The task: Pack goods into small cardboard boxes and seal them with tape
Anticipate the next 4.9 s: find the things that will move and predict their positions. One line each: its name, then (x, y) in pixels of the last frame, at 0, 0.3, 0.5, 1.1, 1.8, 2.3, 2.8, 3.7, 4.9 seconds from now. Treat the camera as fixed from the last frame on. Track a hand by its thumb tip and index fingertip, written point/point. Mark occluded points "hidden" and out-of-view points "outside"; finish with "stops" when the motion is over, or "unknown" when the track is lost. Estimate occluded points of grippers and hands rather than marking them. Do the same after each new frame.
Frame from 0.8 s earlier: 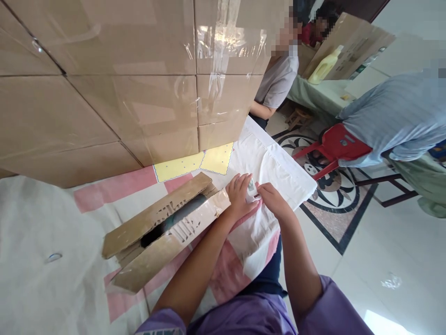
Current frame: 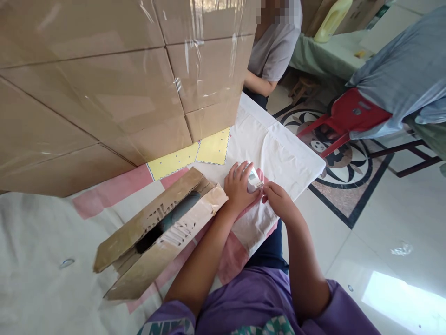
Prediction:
left hand: (260, 188)/(254, 164) (259, 187)/(254, 164) (259, 187)/(254, 165) (259, 184)/(255, 167) (259, 182)/(255, 167) (254, 177)/(257, 168) (256, 178)/(257, 169) (257, 179)/(257, 168) (252, 170)/(253, 163)

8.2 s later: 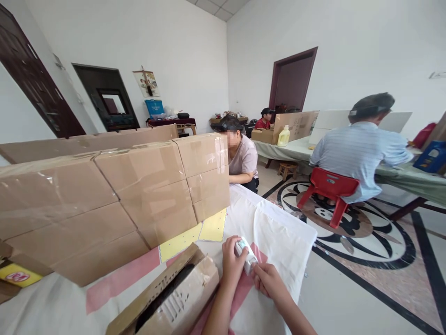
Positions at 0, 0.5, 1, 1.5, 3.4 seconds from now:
left hand: (243, 250)/(243, 242) (244, 247)/(243, 241) (243, 244)/(242, 242) (242, 242)/(245, 239) (253, 267)/(243, 239)

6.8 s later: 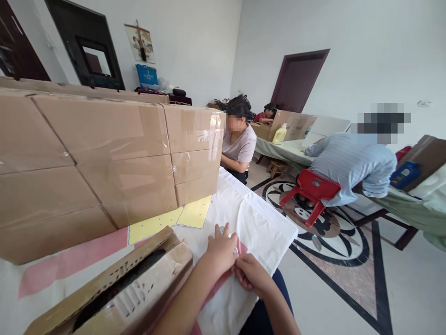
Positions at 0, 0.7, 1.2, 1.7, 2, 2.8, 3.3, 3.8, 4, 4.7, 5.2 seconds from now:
long brown cardboard box with black print: (125, 293) (125, 293) (125, 293) (125, 293) (125, 293) (125, 293) (125, 293) (125, 293) (131, 289) (142, 280) (141, 279)
white tape dispenser: (224, 234) (233, 247) (231, 246) (231, 244) (229, 241) (225, 242) stops
strip of clear tape: hidden hidden hidden hidden (236, 254) hidden hidden outside outside (50, 332) outside
left hand: (235, 254)/(237, 237) (233, 252)/(229, 226) (234, 253)/(231, 226) (239, 251)/(230, 224) (240, 242)/(229, 221) (229, 307)/(225, 297) outside outside (137, 331)/outside (41, 330)/outside outside
right hand: (231, 255)/(233, 274) (231, 255)/(232, 271) (230, 255)/(231, 272) (230, 256)/(231, 271) (230, 257)/(231, 273) (222, 303)/(226, 331) outside (202, 275)/(198, 275) (168, 244)/(157, 236) (171, 237)/(165, 249) (171, 236)/(168, 249)

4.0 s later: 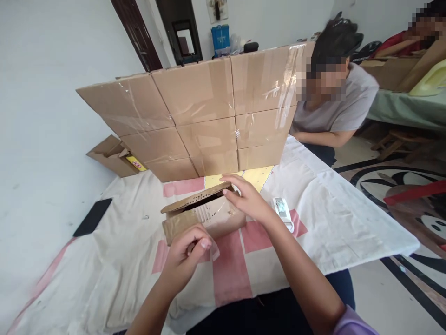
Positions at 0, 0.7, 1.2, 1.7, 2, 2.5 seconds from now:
strip of clear tape: (214, 249) (170, 215) (170, 219) (176, 217) (178, 217) hidden
left hand: (205, 238)/(205, 251) (166, 211)/(165, 219) (169, 217)/(161, 228) (175, 220)/(169, 226) (176, 221)/(170, 224) (177, 222)/(165, 223)
right hand: (227, 194)/(219, 185) (230, 190)/(225, 198) (230, 189)/(227, 198) stops

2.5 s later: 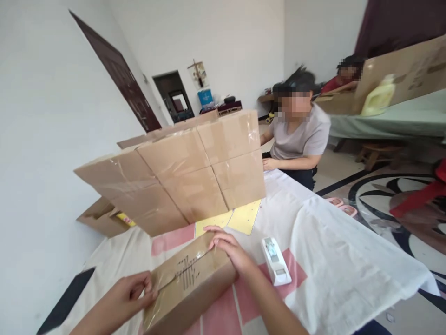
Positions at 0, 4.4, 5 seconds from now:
long brown cardboard box with black print: (188, 284) (279, 177) (280, 179)
right hand: (214, 241)/(210, 251) (274, 201)/(279, 191) (159, 255)/(162, 255)

